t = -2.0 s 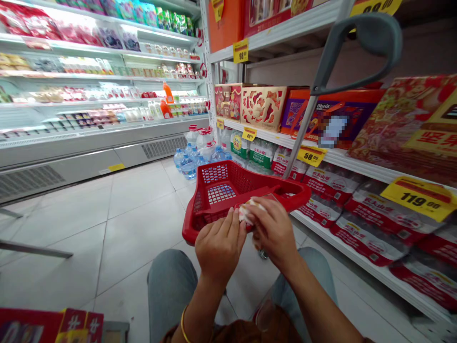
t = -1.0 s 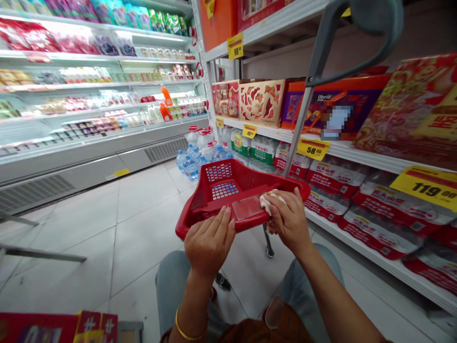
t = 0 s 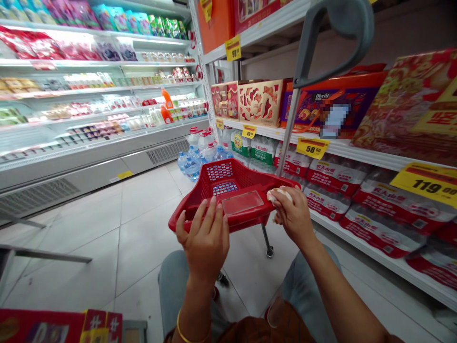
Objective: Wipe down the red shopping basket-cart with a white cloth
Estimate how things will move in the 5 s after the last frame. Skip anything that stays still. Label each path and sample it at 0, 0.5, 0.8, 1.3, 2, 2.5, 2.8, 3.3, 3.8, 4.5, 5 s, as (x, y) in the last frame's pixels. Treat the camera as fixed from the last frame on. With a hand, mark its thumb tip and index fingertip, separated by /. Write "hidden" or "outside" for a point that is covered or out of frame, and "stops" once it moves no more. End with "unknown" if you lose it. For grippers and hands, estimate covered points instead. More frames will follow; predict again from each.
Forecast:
white patterned cloth: (277, 197) (266, 207) (273, 203) (279, 204) (264, 207) (272, 207) (273, 208) (275, 209) (267, 216) (265, 212) (264, 217)
left hand: (225, 218)/(227, 203) (261, 210)/(261, 196) (256, 212)/(257, 199) (249, 211)/(252, 201) (245, 211)/(248, 202) (239, 212)/(243, 204) (234, 212)/(239, 204) (229, 212)/(236, 204) (260, 212)/(264, 205) (253, 213)/(258, 209) (249, 215)/(255, 212)
right hand: (275, 202)/(270, 192) (268, 208)/(263, 198) (278, 206)/(272, 197) (284, 200)/(278, 192) (268, 208)/(262, 201) (277, 202)/(268, 200) (278, 197)/(267, 199) (278, 193)/(269, 192) (271, 206)/(261, 203) (271, 201)/(260, 200) (266, 205)/(257, 203)

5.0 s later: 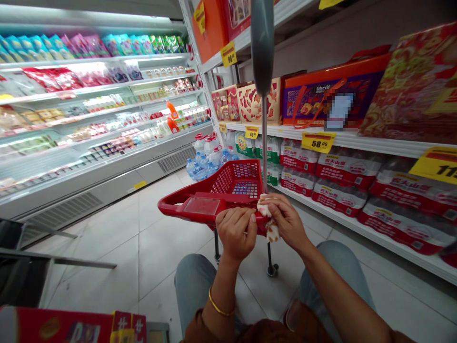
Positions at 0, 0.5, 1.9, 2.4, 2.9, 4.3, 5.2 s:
red shopping cart: (228, 193) (230, 193) (228, 195) (228, 197) (225, 198) (257, 211) (260, 204)
white patterned cloth: (268, 217) (271, 216) (256, 227) (261, 231) (261, 232) (246, 186) (248, 167)
left hand: (253, 216)/(259, 213) (250, 217)/(256, 215) (246, 222)/(246, 221) (252, 221)/(251, 215) (253, 221)/(252, 214) (241, 154)/(251, 115) (233, 154)/(239, 124)
right hand: (269, 205)/(261, 204) (271, 203)/(264, 200) (254, 221)/(251, 216) (267, 217)/(276, 209) unknown

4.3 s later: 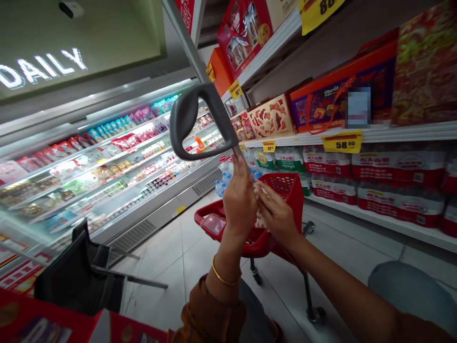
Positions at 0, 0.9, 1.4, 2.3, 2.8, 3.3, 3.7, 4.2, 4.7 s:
red shopping cart: (266, 229) (271, 221) (277, 222) (277, 210) (277, 211) (274, 209) stops
white patterned cloth: (258, 205) (255, 189) (262, 214) (275, 241) (281, 252) (280, 254) (280, 255) (283, 252) (285, 255)
left hand: (247, 179)/(244, 152) (241, 180)/(240, 156) (244, 179)/(238, 155) (270, 230)/(267, 213) (272, 239)/(273, 228) (280, 235)/(282, 223) (277, 236)/(280, 227) stops
right hand: (258, 203)/(253, 185) (248, 167)/(239, 166) (257, 203)/(250, 193) (273, 244)/(277, 227) (283, 251)/(282, 236) (284, 237)/(280, 224) (283, 247)/(282, 233) (287, 248)/(284, 235) (278, 245)/(284, 230)

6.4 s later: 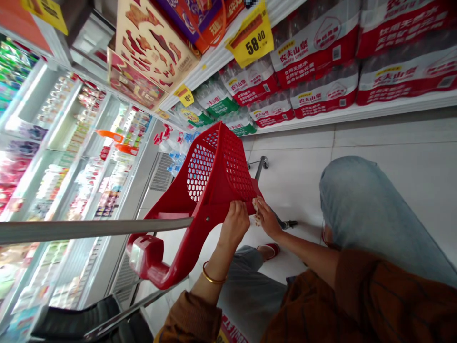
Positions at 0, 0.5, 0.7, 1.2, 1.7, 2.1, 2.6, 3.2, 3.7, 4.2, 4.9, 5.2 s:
red shopping cart: (211, 195) (210, 197) (211, 196) (210, 193) (208, 192) (207, 187) (207, 189) (209, 189) (207, 189) (207, 190) (205, 192) (204, 192)
white patterned cloth: (257, 215) (257, 215) (258, 216) (259, 217) (254, 220) (240, 216) (228, 202) (228, 203) (231, 208) (235, 201) (239, 206) (235, 203)
left hand: (244, 213)/(243, 201) (250, 212)/(250, 201) (257, 213)/(258, 200) (253, 212)/(253, 201) (240, 212)/(240, 199) (204, 197)/(199, 185) (209, 207)/(206, 194) (210, 210)/(210, 197) (212, 212)/(212, 196) (230, 212)/(230, 197) (229, 216)/(229, 202) (228, 217)/(229, 202)
right hand: (260, 211)/(254, 198) (260, 210)/(255, 199) (257, 212)/(254, 199) (260, 210)/(256, 201) (253, 215)/(249, 207) (242, 212)/(237, 202) (214, 210)/(210, 196) (226, 216)/(217, 207) (236, 214)/(229, 205) (236, 210)/(232, 200) (244, 213)/(237, 201) (237, 212)/(231, 202)

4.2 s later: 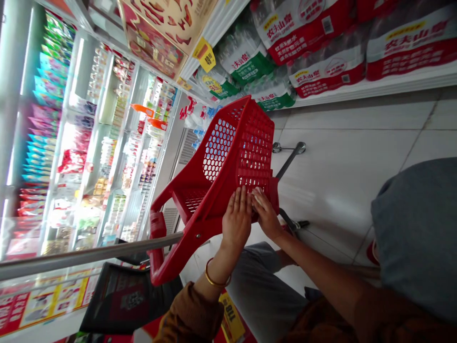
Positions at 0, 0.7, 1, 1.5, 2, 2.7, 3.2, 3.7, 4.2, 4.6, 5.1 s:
white patterned cloth: (255, 197) (259, 202) (255, 199) (262, 201) (270, 202) (266, 198) (259, 193) (240, 181) (239, 180) (238, 182) (252, 190)
left hand: (248, 210)/(250, 193) (246, 214)/(248, 197) (245, 214)/(248, 197) (246, 215)/(249, 199) (253, 215)/(254, 199) (254, 214)/(255, 201) (254, 212)/(255, 200) (240, 198)/(239, 184) (227, 194)/(222, 180) (227, 192)/(224, 176) (231, 185)/(217, 171)
right hand: (255, 208)/(251, 197) (265, 210)/(258, 197) (257, 208)/(250, 197) (267, 208)/(260, 198) (273, 208)/(268, 196) (270, 206)/(265, 195) (265, 195)/(258, 183) (246, 187)/(239, 174) (230, 190)/(222, 176) (240, 192)/(232, 181) (254, 193)/(247, 183)

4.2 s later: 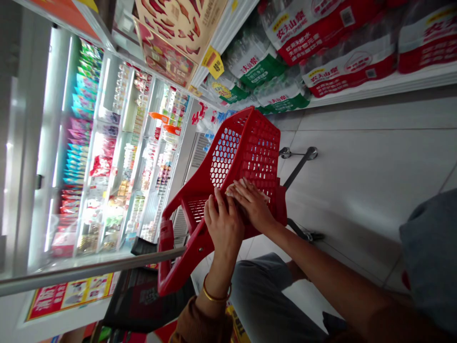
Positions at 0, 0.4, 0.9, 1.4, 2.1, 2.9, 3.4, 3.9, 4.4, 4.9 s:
white patterned cloth: (246, 191) (246, 193) (261, 201) (249, 193) (267, 200) (273, 199) (261, 196) (277, 202) (255, 180) (271, 187)
left hand: (234, 207)/(229, 192) (234, 205)/(231, 188) (238, 198)/(224, 183) (244, 189)/(221, 180) (249, 197)/(243, 181) (251, 199)/(246, 183) stops
right hand: (238, 202)/(228, 189) (248, 204)/(239, 193) (263, 204)/(256, 194) (252, 202)/(246, 188) (267, 203)/(265, 189) (274, 204)/(268, 193) (264, 202)/(259, 190) (281, 205)/(275, 191) (254, 190)/(248, 177) (272, 193)/(266, 180)

